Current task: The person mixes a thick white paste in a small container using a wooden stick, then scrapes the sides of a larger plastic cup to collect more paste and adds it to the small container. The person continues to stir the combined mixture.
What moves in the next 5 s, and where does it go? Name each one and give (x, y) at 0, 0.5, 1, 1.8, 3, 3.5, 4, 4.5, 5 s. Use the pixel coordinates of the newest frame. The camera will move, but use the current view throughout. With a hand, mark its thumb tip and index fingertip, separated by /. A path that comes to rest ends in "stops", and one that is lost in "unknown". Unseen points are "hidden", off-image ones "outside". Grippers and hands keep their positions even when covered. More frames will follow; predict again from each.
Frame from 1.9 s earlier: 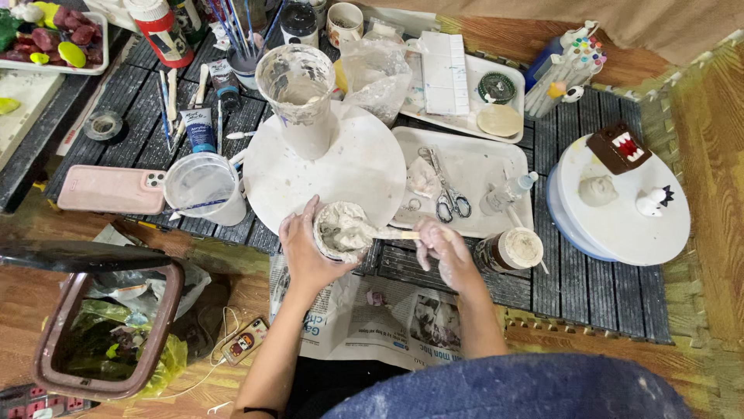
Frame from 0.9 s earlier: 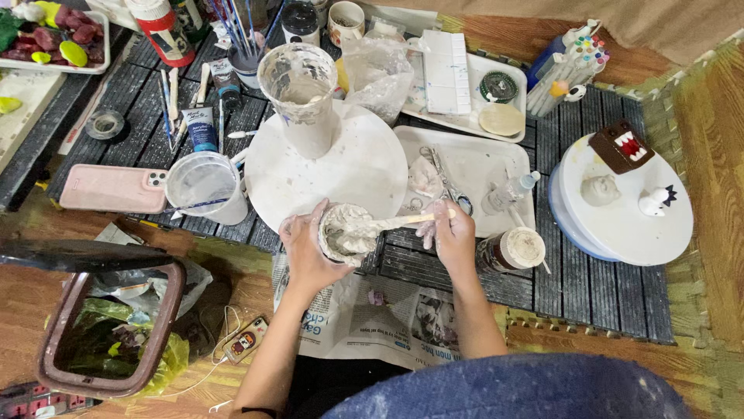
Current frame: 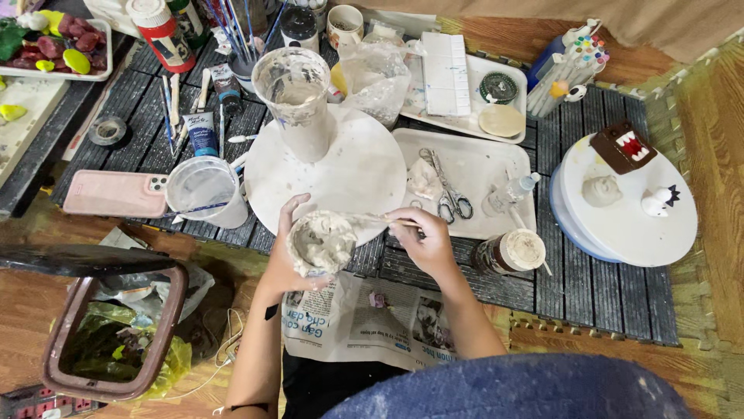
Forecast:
small blue-and-white patterned cup of paste: (321, 243) (331, 227) (344, 212) (349, 220) (328, 204) (327, 200) (336, 199) (335, 205) (334, 207)
wooden mixing stick: (381, 220) (382, 229) (388, 241) (387, 229) (381, 227) (372, 234) (345, 240) (378, 221) (420, 224)
left hand: (332, 276)/(302, 197) (350, 253)/(303, 186) (364, 236)/(314, 180) (367, 245)/(315, 187) (361, 236)/(299, 182) (351, 221)/(287, 183) (361, 224)/(303, 187) (358, 227)/(296, 188) (355, 229)/(292, 187)
right hand: (397, 225)/(389, 216) (406, 240)/(400, 229) (403, 251)/(398, 241) (403, 242)/(404, 232) (396, 245)/(393, 240) (381, 255)/(381, 247) (365, 260)/(363, 255) (400, 243)/(395, 233) (436, 240)/(434, 231)

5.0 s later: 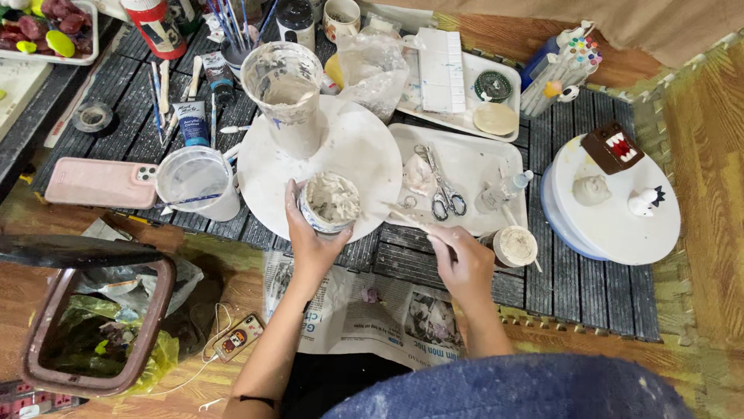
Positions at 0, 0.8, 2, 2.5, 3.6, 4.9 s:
wooden mixing stick: (416, 221) (391, 226) (388, 222) (353, 246) (394, 223) (355, 211)
left hand: (351, 226)/(288, 182) (346, 231)/(310, 183) (351, 231)/(301, 179) (357, 224)/(292, 186) stops
right hand: (431, 237)/(431, 228) (408, 238)/(404, 227) (405, 232)/(399, 223) (371, 257)/(367, 246) (404, 239)/(407, 227) (376, 225)/(378, 227)

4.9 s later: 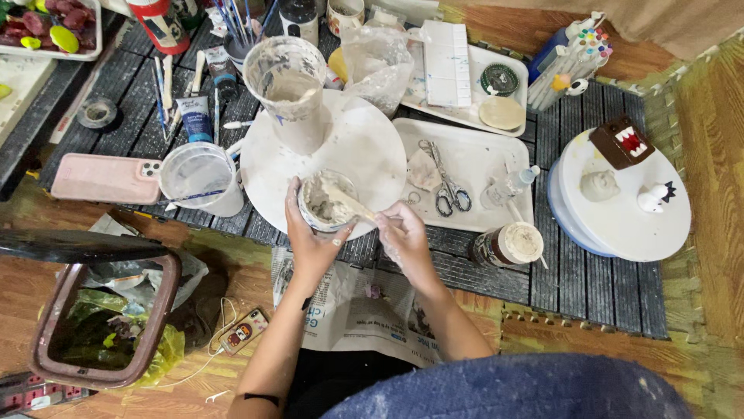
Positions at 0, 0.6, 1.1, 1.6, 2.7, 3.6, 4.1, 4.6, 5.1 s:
wooden mixing stick: (358, 207) (376, 194) (366, 217) (393, 209) (406, 234) (376, 244) (380, 220) (390, 237) (386, 240)
left hand: (352, 222)/(293, 180) (351, 224)/(288, 178) (350, 224)/(289, 178) (344, 221)/(283, 178) (347, 226)/(301, 183) (342, 220)/(306, 189) (349, 217)/(303, 188) (344, 219)/(298, 185) (348, 220)/(286, 187)
right hand: (379, 221)/(381, 224) (396, 219)/(398, 207) (372, 230)/(379, 224) (406, 227)/(412, 215) (414, 239)/(406, 229) (393, 264)/(388, 249) (402, 240)/(400, 229) (410, 253)/(405, 244) (407, 254)/(403, 243)

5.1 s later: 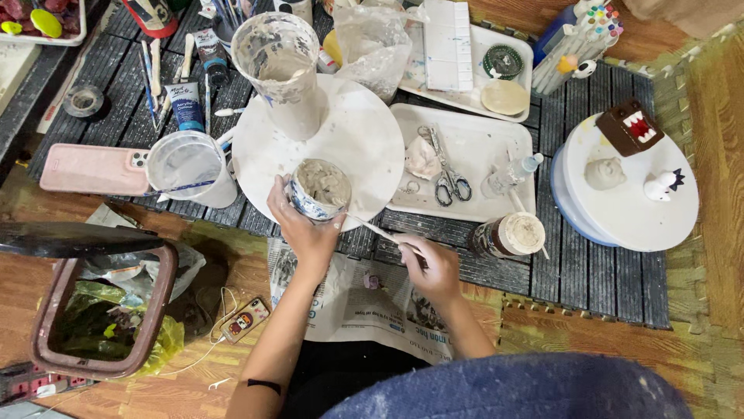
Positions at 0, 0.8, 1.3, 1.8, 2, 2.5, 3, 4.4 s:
small blue-and-white patterned cup of paste: (319, 191) (318, 192) (323, 196) (314, 199) (323, 204) (363, 212) (350, 209) (354, 215)
wooden mixing stick: (382, 233) (402, 229) (388, 199) (394, 198) (408, 194) (379, 192) (406, 193) (419, 195)
left hand: (343, 212)/(277, 179) (344, 210)/(274, 182) (349, 212)/(289, 184) (345, 212)/(269, 185) (351, 223)/(278, 181) (382, 243)/(336, 172) (371, 241)/(321, 172) (366, 240)/(328, 183)
right hand: (404, 247)/(400, 236) (416, 240)/(411, 230) (409, 213)/(407, 201) (418, 212)/(414, 202) (427, 210)/(425, 202) (406, 206)/(408, 210) (427, 213)/(427, 206) (442, 209)/(437, 199)

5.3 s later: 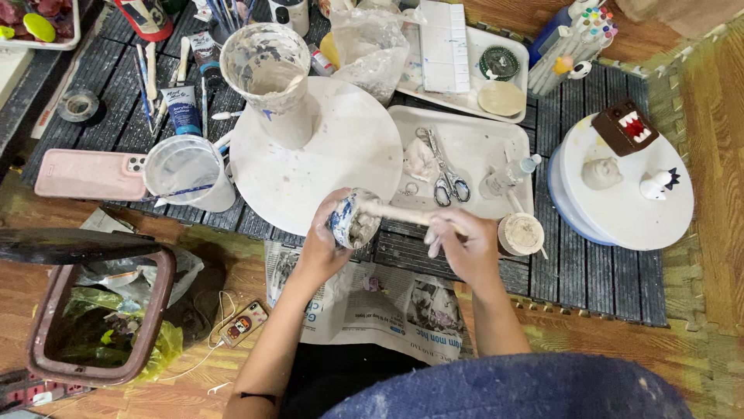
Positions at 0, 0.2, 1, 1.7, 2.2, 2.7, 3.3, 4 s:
small blue-and-white patterned cup of paste: (355, 219) (355, 217) (346, 209) (339, 205) (339, 204) (336, 204) (344, 205) (350, 204)
wooden mixing stick: (403, 215) (390, 236) (374, 221) (382, 204) (402, 220) (383, 218) (382, 243) (383, 240)
left hand: (360, 238)/(339, 203) (357, 244)/(336, 198) (352, 238)/(318, 184) (351, 234)/(309, 182) (352, 235)/(308, 182) (352, 232)/(306, 181) (356, 235)/(317, 185) (360, 230)/(330, 188)
right hand: (434, 219)/(424, 216) (428, 232)/(417, 228) (399, 232)/(393, 223) (402, 222)/(400, 207) (409, 226)/(401, 218) (407, 235)/(401, 224) (400, 262)/(395, 247) (410, 251)/(393, 245)

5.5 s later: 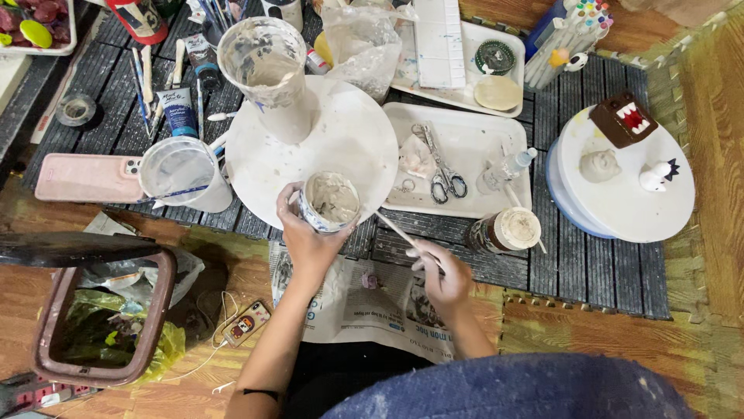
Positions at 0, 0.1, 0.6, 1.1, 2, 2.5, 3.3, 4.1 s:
small blue-and-white patterned cup of paste: (329, 203) (329, 201) (334, 203) (339, 204) (330, 200) (329, 198) (313, 210) (310, 203)
wooden mixing stick: (403, 235) (393, 226) (386, 238) (384, 240) (388, 246) (385, 230) (385, 207) (401, 206)
left hand: (357, 216)/(293, 185) (357, 211)/(291, 188) (358, 209)/(305, 198) (352, 209)/(318, 207) (349, 214)/(306, 206) (353, 210)/(307, 199) (336, 228)/(278, 207) (333, 231)/(271, 184)
right hand: (427, 253)/(420, 243) (418, 250)/(413, 238) (413, 263)/(406, 247) (421, 256)/(405, 246) (423, 262)/(414, 254) (410, 254)/(404, 242) (413, 222)/(402, 217) (425, 219)/(414, 215)

